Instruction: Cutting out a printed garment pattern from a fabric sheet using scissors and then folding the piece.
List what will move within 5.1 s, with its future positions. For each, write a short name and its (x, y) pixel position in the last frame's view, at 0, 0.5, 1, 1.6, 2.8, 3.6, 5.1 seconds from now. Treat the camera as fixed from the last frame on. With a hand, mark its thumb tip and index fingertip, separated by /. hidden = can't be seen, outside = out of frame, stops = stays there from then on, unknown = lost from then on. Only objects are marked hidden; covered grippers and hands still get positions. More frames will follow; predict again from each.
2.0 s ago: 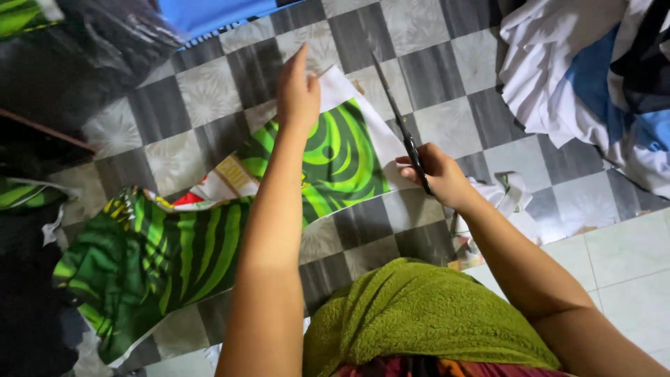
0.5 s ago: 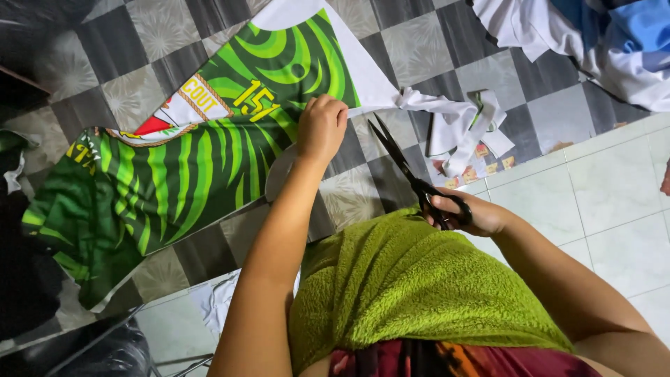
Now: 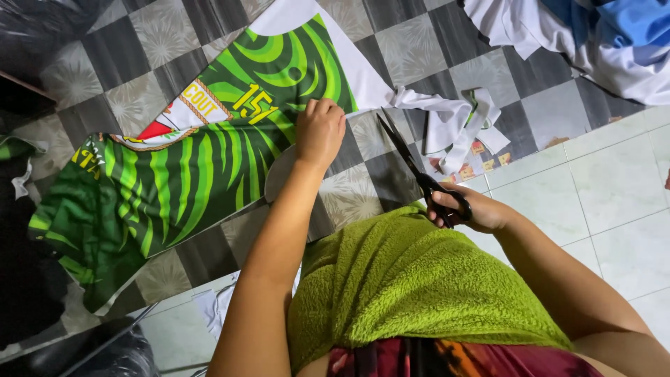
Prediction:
black scissors: (422, 178) (418, 192) (407, 169) (394, 161) (378, 145) (371, 127) (360, 99)
green striped jersey panel printed 151: (207, 149) (207, 149) (207, 145) (208, 142) (203, 140) (200, 139) (194, 143)
left hand: (341, 119)/(340, 117) (353, 116)/(350, 117) (359, 118)/(355, 111) (355, 112)/(355, 108) stops
right hand: (431, 196)/(426, 203) (422, 208)/(428, 217) (415, 184)/(415, 195) (397, 179)/(399, 186) (374, 159)/(380, 172) (365, 140)/(372, 156) (356, 108)/(363, 129)

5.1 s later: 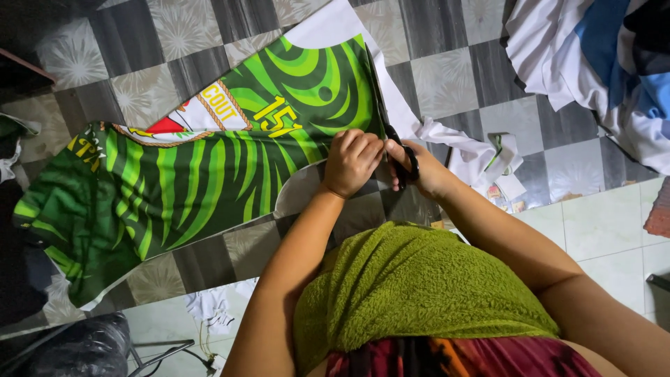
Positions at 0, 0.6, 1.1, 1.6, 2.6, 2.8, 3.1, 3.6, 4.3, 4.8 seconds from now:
black scissors: (389, 130) (387, 117) (385, 113) (383, 96) (389, 101) (386, 95) (385, 86) (429, 103) (533, 137) (417, 228)
green striped jersey panel printed 151: (209, 155) (209, 155) (210, 155) (211, 154) (211, 154) (211, 154) (212, 155) (214, 150) (190, 163) (146, 209)
long white fabric offcut: (476, 157) (476, 157) (476, 157) (476, 157) (476, 157) (476, 157) (476, 157) (469, 173) (482, 145) (483, 158)
left hand: (385, 146)/(382, 144) (383, 144)/(378, 148) (383, 147)/(377, 147) (384, 148)/(383, 144) (385, 149)/(385, 144) (385, 149)/(385, 143) (386, 151)/(386, 144) (381, 178)/(378, 175) (148, 209)/(107, 195) (309, 227)/(303, 218)
right hand: (385, 141)/(387, 158) (381, 127)/(384, 146) (382, 124)/(385, 142) (382, 106)/(385, 126) (384, 112)/(393, 128) (383, 103)/(389, 127) (381, 95)/(390, 118) (426, 122)/(438, 135) (517, 175)/(547, 170) (435, 255)/(434, 251)

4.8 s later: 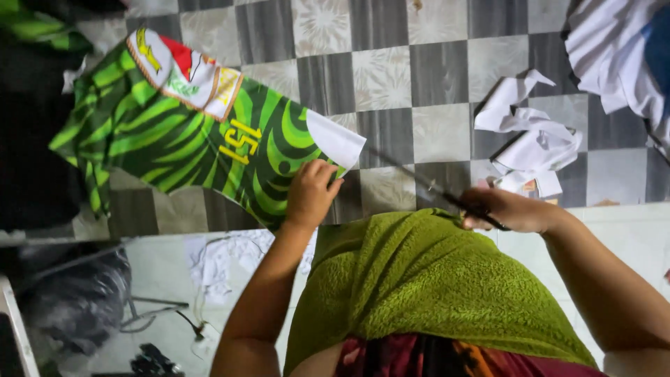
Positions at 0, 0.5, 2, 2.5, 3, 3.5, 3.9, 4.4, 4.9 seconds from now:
black scissors: (448, 197) (408, 201) (388, 200) (378, 202) (367, 207) (353, 201) (343, 202) (339, 202) (337, 196)
green striped jersey panel printed 151: (194, 126) (200, 143) (199, 149) (200, 142) (199, 135) stops
left hand: (340, 179)/(336, 168) (342, 176)/(341, 175) (344, 182)/(343, 179) (345, 183)/(343, 180) (338, 185)/(334, 172) (219, 178)/(187, 155) (220, 179)/(187, 155) (223, 186)/(187, 164) (228, 187)/(196, 162)
right hand: (463, 224)/(461, 223) (417, 216)/(429, 224) (388, 220)/(405, 221) (377, 223)/(393, 226) (363, 225)/(379, 232) (343, 223)/(364, 226) (330, 220)/(349, 226) (322, 219)/(341, 226) (321, 207)/(340, 217)

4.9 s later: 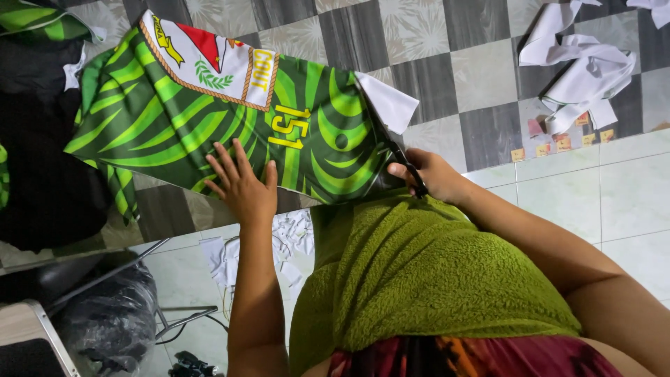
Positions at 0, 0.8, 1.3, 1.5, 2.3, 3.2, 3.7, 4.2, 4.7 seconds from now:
black scissors: (397, 152) (387, 148) (377, 148) (374, 142) (384, 129) (645, 17) outside outside outside
green striped jersey panel printed 151: (225, 117) (227, 119) (226, 125) (226, 127) (228, 130) (224, 138) (224, 138) (235, 127) (335, 89)
long white fabric offcut: (582, 71) (582, 71) (582, 71) (582, 71) (582, 71) (584, 53) (312, 267) hidden hidden
white neckline fabric offcut: (389, 103) (389, 103) (389, 103) (389, 103) (389, 103) (541, 46) hidden hidden hidden
left hand: (271, 164)/(234, 141) (277, 162)/(239, 138) (281, 166)/(241, 144) (283, 169)/(243, 147) (284, 168)/(243, 148) (597, 106)/(610, 75) (338, 276)/(311, 252) (198, 158)/(166, 142) (173, 119)/(144, 101)
right hand: (383, 166)/(401, 175) (377, 164)/(391, 171) (367, 162)/(379, 178) (367, 157)/(377, 173) (377, 140)/(385, 150) (658, 58)/outside (583, 51)/(606, 25) (310, 168)/(302, 120) (406, 50)/(421, 7)

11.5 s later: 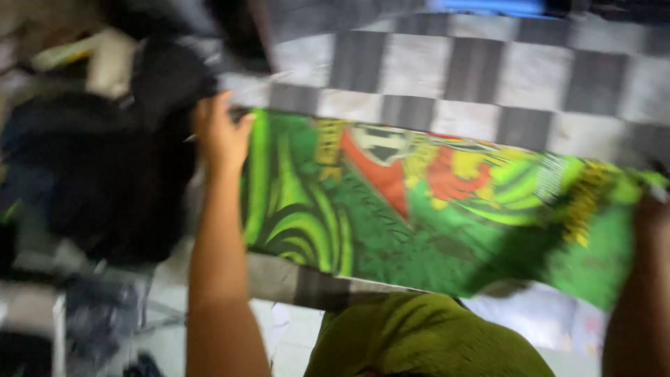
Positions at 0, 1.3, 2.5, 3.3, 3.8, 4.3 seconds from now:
green jersey panel with red lion print: (440, 204) (502, 240) hidden hidden (390, 163) (390, 163)
small green printed sleeve piece: hidden hidden (567, 247) (573, 226) (523, 185) (421, 272)
left hand: (251, 118)/(235, 103) (390, 210)/(391, 181) (471, 163)/(467, 148) (436, 219)/(435, 211) (360, 231)/(397, 228) (338, 271)/(348, 262)
right hand: outside/(658, 170) (340, 246)/(353, 213) (642, 226)/(652, 212) (621, 113)/(601, 114) unknown

